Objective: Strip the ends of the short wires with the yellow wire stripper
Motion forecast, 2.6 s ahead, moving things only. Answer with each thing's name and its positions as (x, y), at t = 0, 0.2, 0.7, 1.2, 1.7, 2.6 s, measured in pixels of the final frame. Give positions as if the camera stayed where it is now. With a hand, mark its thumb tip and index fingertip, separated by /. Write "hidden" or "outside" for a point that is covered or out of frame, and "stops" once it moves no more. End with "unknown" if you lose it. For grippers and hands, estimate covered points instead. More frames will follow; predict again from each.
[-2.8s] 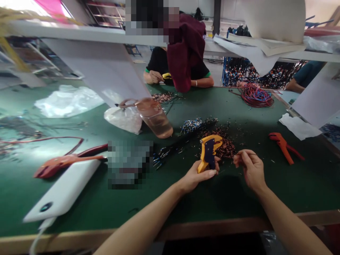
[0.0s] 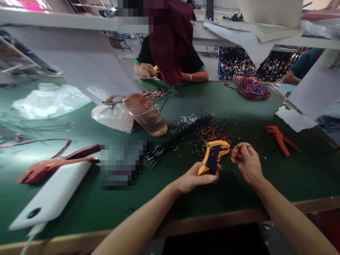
yellow and navy wire stripper: (213, 155) (213, 156) (212, 154) (204, 147) (198, 142) (209, 149)
short thin dark wire: (237, 148) (237, 149) (237, 148) (228, 154) (232, 154) (237, 155)
left hand: (216, 179)/(221, 170) (217, 179)/(219, 173) (218, 174)/(212, 177) (212, 171)/(218, 158) (208, 164)/(213, 154) (214, 173)/(219, 162)
right hand: (242, 145)/(238, 147) (241, 145)/(237, 148) (239, 145)/(235, 148) (225, 154)/(222, 158) (225, 155)/(222, 155) (231, 156)/(228, 158)

